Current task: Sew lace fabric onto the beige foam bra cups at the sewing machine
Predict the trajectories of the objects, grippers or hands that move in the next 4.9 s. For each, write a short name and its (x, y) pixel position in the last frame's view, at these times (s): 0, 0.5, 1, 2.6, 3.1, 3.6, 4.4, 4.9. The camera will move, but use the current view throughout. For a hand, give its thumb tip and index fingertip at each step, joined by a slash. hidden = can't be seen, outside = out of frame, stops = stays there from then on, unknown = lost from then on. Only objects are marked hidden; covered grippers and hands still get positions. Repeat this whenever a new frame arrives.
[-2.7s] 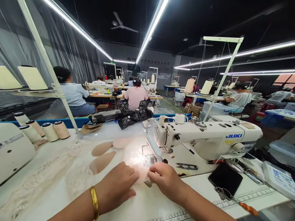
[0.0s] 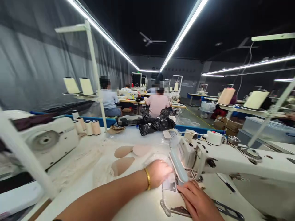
pale pink foam bra cup with lace: (157, 163) (149, 199) outside hidden (173, 200) (178, 206) (178, 203) (178, 200)
left hand: (167, 178)/(170, 176) (156, 196)/(159, 190) outside/(159, 204) unknown

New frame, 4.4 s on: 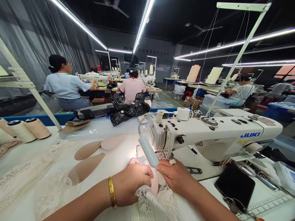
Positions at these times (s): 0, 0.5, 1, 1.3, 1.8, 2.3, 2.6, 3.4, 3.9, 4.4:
pale pink foam bra cup with lace: (154, 187) (153, 185) (152, 178) (152, 179) (144, 168) (146, 176) (152, 173) (149, 168) (146, 165) (147, 165)
left hand: (145, 195)/(146, 199) (138, 190)/(145, 192) unknown

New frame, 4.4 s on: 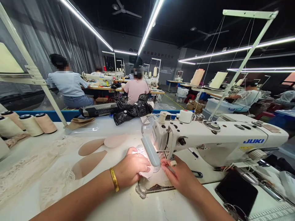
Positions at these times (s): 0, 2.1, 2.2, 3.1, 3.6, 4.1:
pale pink foam bra cup with lace: (147, 165) (142, 151) stops
cream lace fabric piece: (57, 184) (57, 184) (70, 196) outside (115, 210) (116, 218)
left hand: (142, 172)/(150, 175) outside outside unknown

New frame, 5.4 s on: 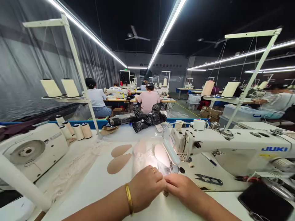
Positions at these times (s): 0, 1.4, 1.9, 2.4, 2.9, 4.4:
beige foam bra cup: (146, 167) (155, 163) (158, 161) (160, 162) (158, 166) (160, 201)
cream lace fabric piece: (144, 160) (147, 160) (149, 158) (151, 156) (149, 156) (151, 198)
left hand: (157, 190)/(157, 190) (166, 176)/(170, 179) (169, 173)/(169, 175) (169, 171)/(168, 174) (161, 172)/(166, 172) (153, 184)/(155, 183)
right hand: (166, 181)/(166, 191) (178, 179)/(171, 180) (180, 174)/(173, 175) (181, 174)/(174, 175) (173, 174)/(169, 170) (176, 202)/(177, 181)

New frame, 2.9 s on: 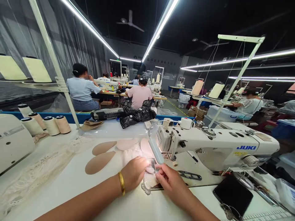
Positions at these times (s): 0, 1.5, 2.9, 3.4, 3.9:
beige foam bra cup: (142, 166) (140, 204) (143, 210) (157, 195) (153, 182)
cream lace fabric piece: (134, 155) (131, 202) (136, 202) (159, 205) (154, 195)
left hand: (145, 171)/(151, 171) (133, 188)/(136, 185) (142, 189)/(148, 188) outside (148, 194)/(146, 193)
right hand: (157, 173)/(154, 169) (157, 204)/(160, 181) unknown

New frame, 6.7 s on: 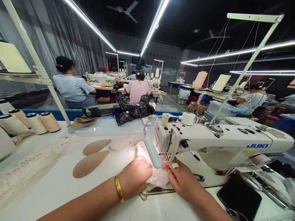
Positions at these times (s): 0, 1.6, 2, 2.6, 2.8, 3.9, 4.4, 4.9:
pale pink foam bra cup with lace: (138, 142) (138, 142) (138, 142) (138, 142) (138, 142) (131, 130) (136, 163) (132, 164)
beige foam bra cup: (153, 169) (153, 173) (153, 173) (153, 173) (152, 170) (146, 151) (146, 151) (147, 148)
cream lace fabric piece: (156, 175) (151, 169) (151, 169) (151, 169) (150, 167) (145, 155) (141, 153) (141, 152)
left hand: (147, 180)/(145, 182) (146, 173)/(147, 179) unknown
right hand: (172, 170)/(163, 169) (168, 173)/(156, 165) (170, 166)/(163, 165) (169, 176)/(161, 177) (167, 180)/(160, 184) (165, 174)/(157, 173) stops

